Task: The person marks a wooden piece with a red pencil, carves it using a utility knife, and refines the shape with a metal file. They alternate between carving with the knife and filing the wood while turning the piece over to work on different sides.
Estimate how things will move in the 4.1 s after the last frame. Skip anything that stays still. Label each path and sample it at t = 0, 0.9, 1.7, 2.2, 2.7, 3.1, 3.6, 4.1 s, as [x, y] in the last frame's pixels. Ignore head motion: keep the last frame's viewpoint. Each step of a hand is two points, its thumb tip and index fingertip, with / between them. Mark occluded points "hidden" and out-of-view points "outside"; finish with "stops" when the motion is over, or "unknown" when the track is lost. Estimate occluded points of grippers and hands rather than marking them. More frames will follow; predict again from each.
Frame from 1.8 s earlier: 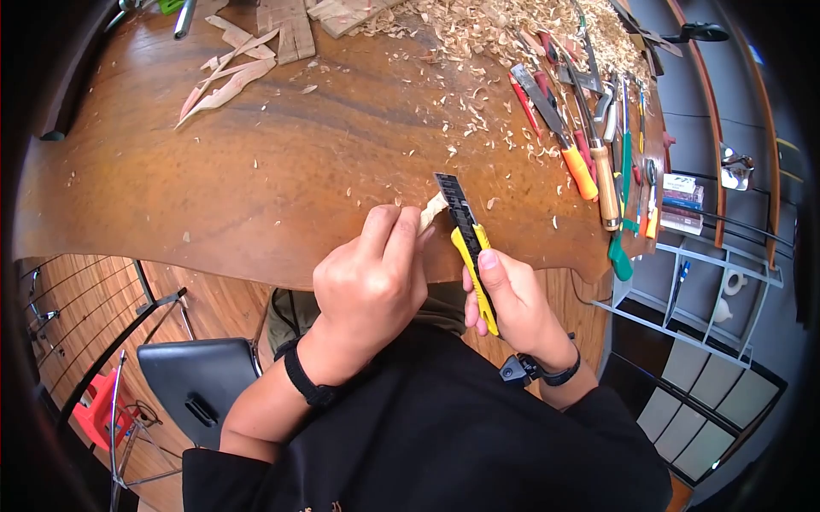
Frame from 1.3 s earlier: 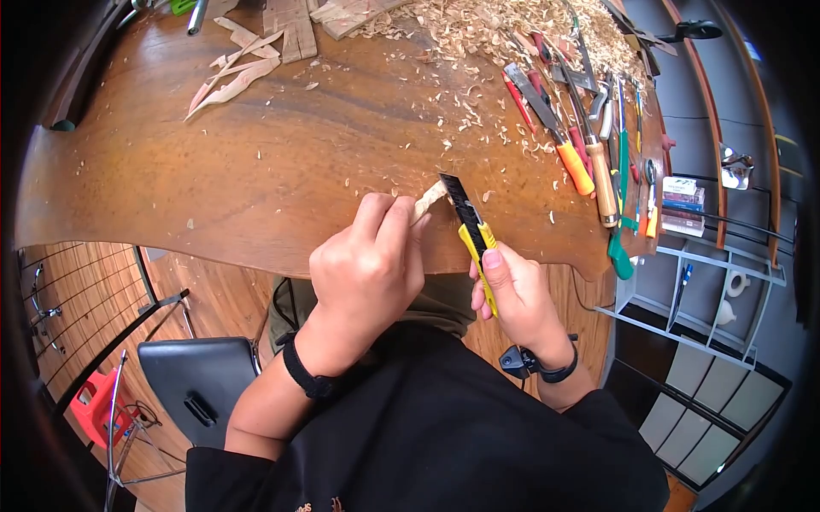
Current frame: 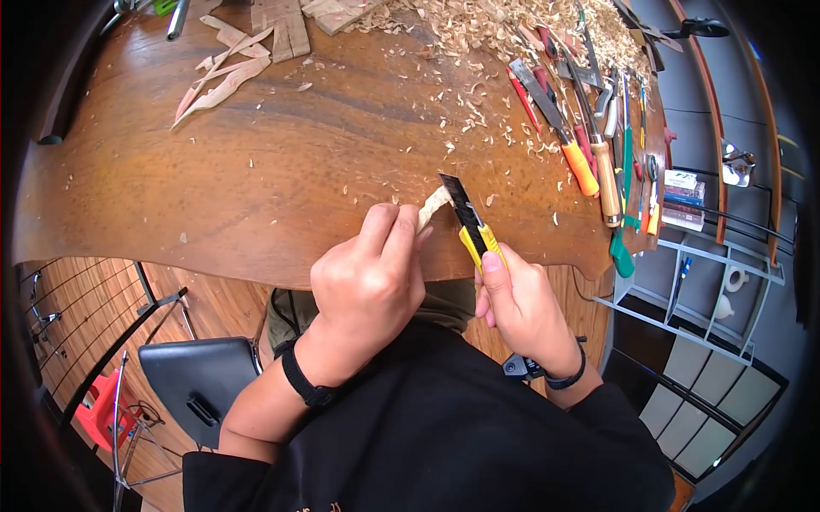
yellow utility knife: [479, 242] [471, 238] [468, 234] [468, 238] [474, 252] [474, 254] [470, 254] [507, 176]
left hand: [415, 233]/[411, 210] [416, 233]/[412, 210] [417, 230]/[409, 208] [418, 231]/[412, 211] [417, 230]/[409, 210] [414, 229]/[408, 210] [410, 229]/[407, 212] [433, 234]/[426, 218]
right hand: [484, 255]/[482, 278] [483, 249]/[472, 283] [478, 248]/[470, 281] [477, 253]/[470, 284] [481, 266]/[474, 293] [481, 265]/[472, 295] [486, 249]/[465, 290] [482, 206]/[468, 190]

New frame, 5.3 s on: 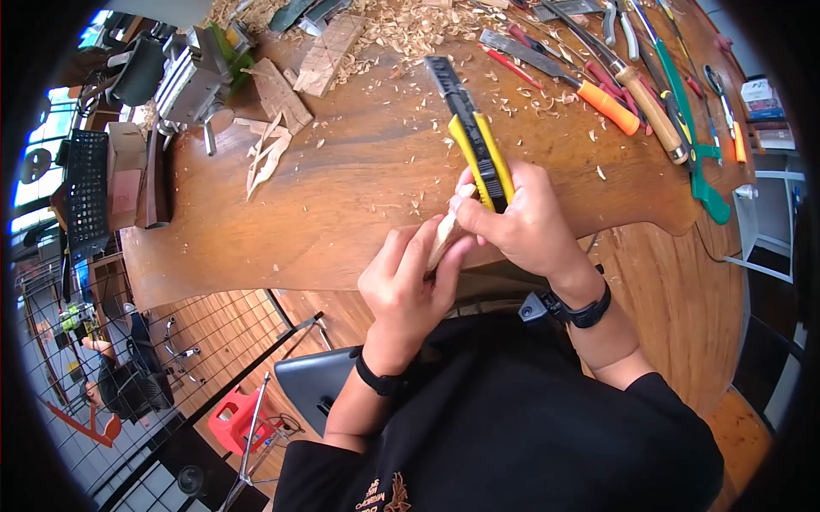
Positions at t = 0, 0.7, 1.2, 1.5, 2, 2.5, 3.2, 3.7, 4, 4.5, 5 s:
yellow utility knife: [477, 145] [568, 148] [508, 153] [495, 150] [481, 162] [500, 154] [539, 129] [537, 133] [535, 134] [502, 139] [474, 160]
carved pointed wooden piece: [442, 238] [521, 164] [411, 181] [407, 171] [403, 160] [441, 139] [467, 176] [469, 178] [443, 162] [422, 130] [424, 142]
left hand: [453, 242]/[435, 220] [459, 215]/[467, 205] [450, 215]/[448, 199] [452, 214]/[444, 198] [438, 210]/[428, 197] [443, 206]/[429, 179] [423, 213]/[410, 189] [428, 215]/[417, 193] [434, 217]/[416, 197] [387, 191]/[365, 161] [405, 195]/[394, 174]
right hand: [454, 201]/[461, 187] [556, 153]/[540, 148] [468, 196]/[470, 185] [467, 202]/[463, 183] [451, 228]/[458, 188] [451, 218]/[460, 187] [478, 180]/[508, 117] [476, 184]/[505, 115] [476, 184]/[498, 124] [469, 181]/[474, 148] [466, 197]/[474, 171]

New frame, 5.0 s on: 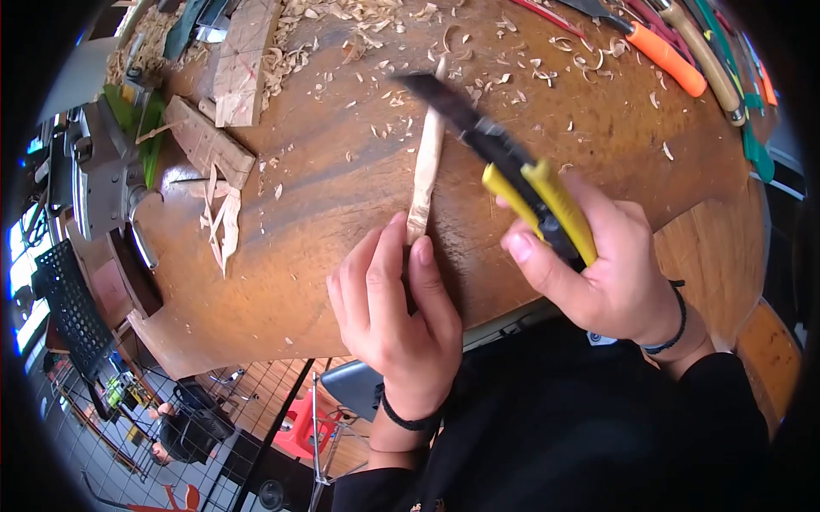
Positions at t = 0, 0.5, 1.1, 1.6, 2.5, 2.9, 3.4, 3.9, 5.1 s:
yellow utility knife: [515, 177] [503, 247] [504, 251] [502, 250] [500, 246] [512, 250] [519, 252] [523, 244] [516, 252]
carved pointed wooden piece: [428, 156] [433, 146] [432, 146] [412, 139] [425, 139] [424, 141] [431, 141] [436, 136] [441, 142]
left hand: [420, 240]/[394, 216] [436, 240]/[399, 218] [410, 241]/[397, 225] [415, 238]/[407, 224] [417, 241]/[407, 220] [417, 238]/[409, 221] [420, 236]/[409, 217] [424, 236]/[409, 217] [426, 236]/[416, 222]
right hand: [515, 242]/[517, 193] [533, 288]/[543, 241] [527, 296]/[555, 252] [522, 293]/[555, 251] [515, 286]/[561, 251] [523, 286]/[572, 256] [527, 288]/[576, 257] [532, 282]/[577, 253] [523, 288]/[570, 256]

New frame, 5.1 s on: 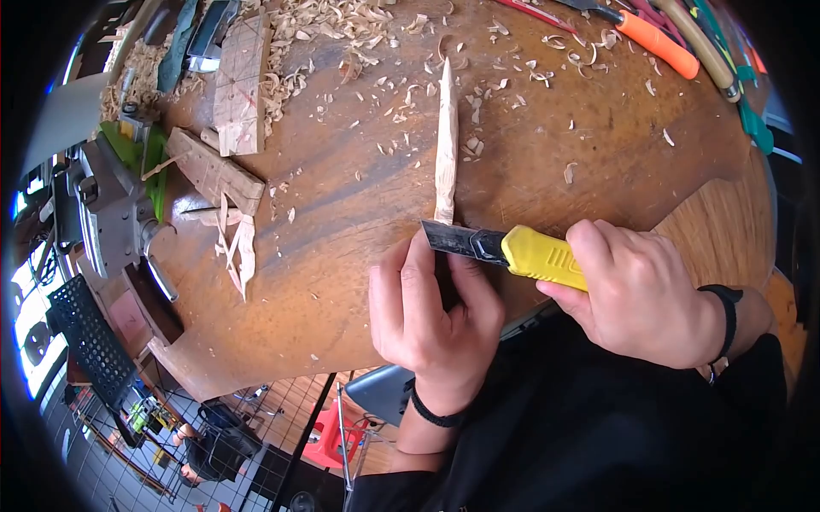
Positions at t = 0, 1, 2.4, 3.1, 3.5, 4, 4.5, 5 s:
yellow utility knife: [528, 253] [527, 251] [522, 254] [517, 248] [517, 246] [527, 243] [521, 238] [560, 113]
left hand: [440, 247]/[429, 235] [444, 246]/[428, 230] [447, 248]/[428, 228] [442, 248]/[432, 235] [449, 246]/[437, 237] [449, 241]/[435, 238] [454, 238]/[436, 237] [454, 262]/[430, 255]
right hand: [538, 288]/[581, 253] [539, 286]/[583, 256] [539, 292]/[578, 257] [545, 291]/[581, 257] [545, 288]/[580, 255] [542, 277]/[586, 247] [546, 277]/[579, 237] [530, 192]/[516, 156]

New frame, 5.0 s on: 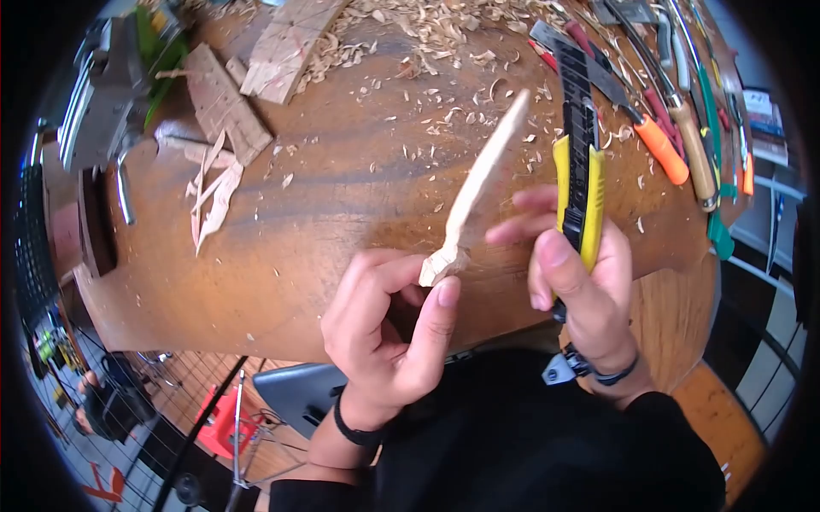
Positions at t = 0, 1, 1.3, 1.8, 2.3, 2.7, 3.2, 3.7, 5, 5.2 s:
yellow utility knife: [579, 182] [605, 217] [604, 219] [607, 223] [599, 218] [597, 216] [587, 218] [568, 221] [574, 213] [577, 214]
carved pointed wooden piece: [474, 189] [525, 233] [524, 236] [527, 237] [524, 236] [517, 235] [501, 225] [488, 223] [502, 226] [503, 231]
left hand: [444, 277]/[425, 264] [494, 306]/[474, 283] [495, 311]/[475, 295] [496, 312]/[469, 308] [499, 313]/[485, 299] [504, 315]/[477, 310] [492, 310]/[468, 305] [485, 307]/[467, 295] [494, 308]/[460, 302] [496, 312]/[464, 304]
right hand: [540, 235]/[524, 203] [523, 275]/[516, 245] [522, 277]/[515, 242] [530, 284]/[515, 236] [519, 286]/[512, 238] [515, 285]/[513, 233] [490, 310]/[505, 225] [493, 311]/[496, 227] [514, 286]/[504, 230] [515, 284]/[501, 226]

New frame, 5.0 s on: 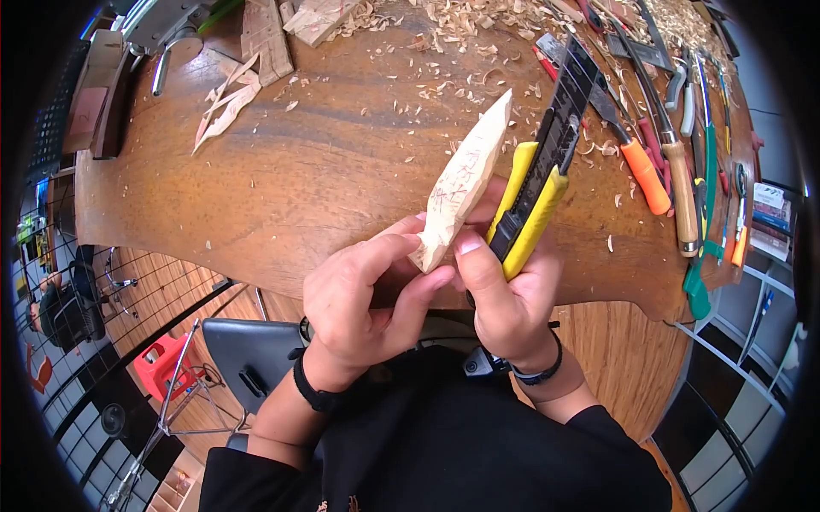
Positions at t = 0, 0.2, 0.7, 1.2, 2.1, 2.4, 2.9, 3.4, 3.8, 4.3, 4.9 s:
yellow utility knife: [534, 182] [536, 182] [534, 183] [536, 181] [533, 181] [534, 181] [541, 183] [544, 187] [539, 187] [511, 187] [467, 185]
carved pointed wooden piece: [463, 179] [462, 183] [455, 183] [459, 184] [465, 186] [465, 186] [464, 186] [458, 186] [455, 177] [425, 168] [406, 164]
left hand: [439, 265]/[405, 240] [440, 269]/[408, 241] [438, 271]/[416, 232] [442, 274]/[427, 229] [449, 269]/[428, 216] [449, 269]/[427, 219] [449, 270]/[426, 221] [446, 272]/[425, 225] [446, 266]/[427, 219] [427, 256]/[405, 209] [427, 252]/[398, 203]
right hand: [461, 237]/[464, 185] [461, 233]/[462, 180] [462, 231]/[462, 179] [460, 231]/[464, 179] [463, 233]/[465, 211] [471, 235]/[466, 213] [470, 233]/[464, 185] [463, 235]/[466, 181] [467, 233]/[473, 180] [454, 235]/[463, 202] [433, 238]/[440, 228]

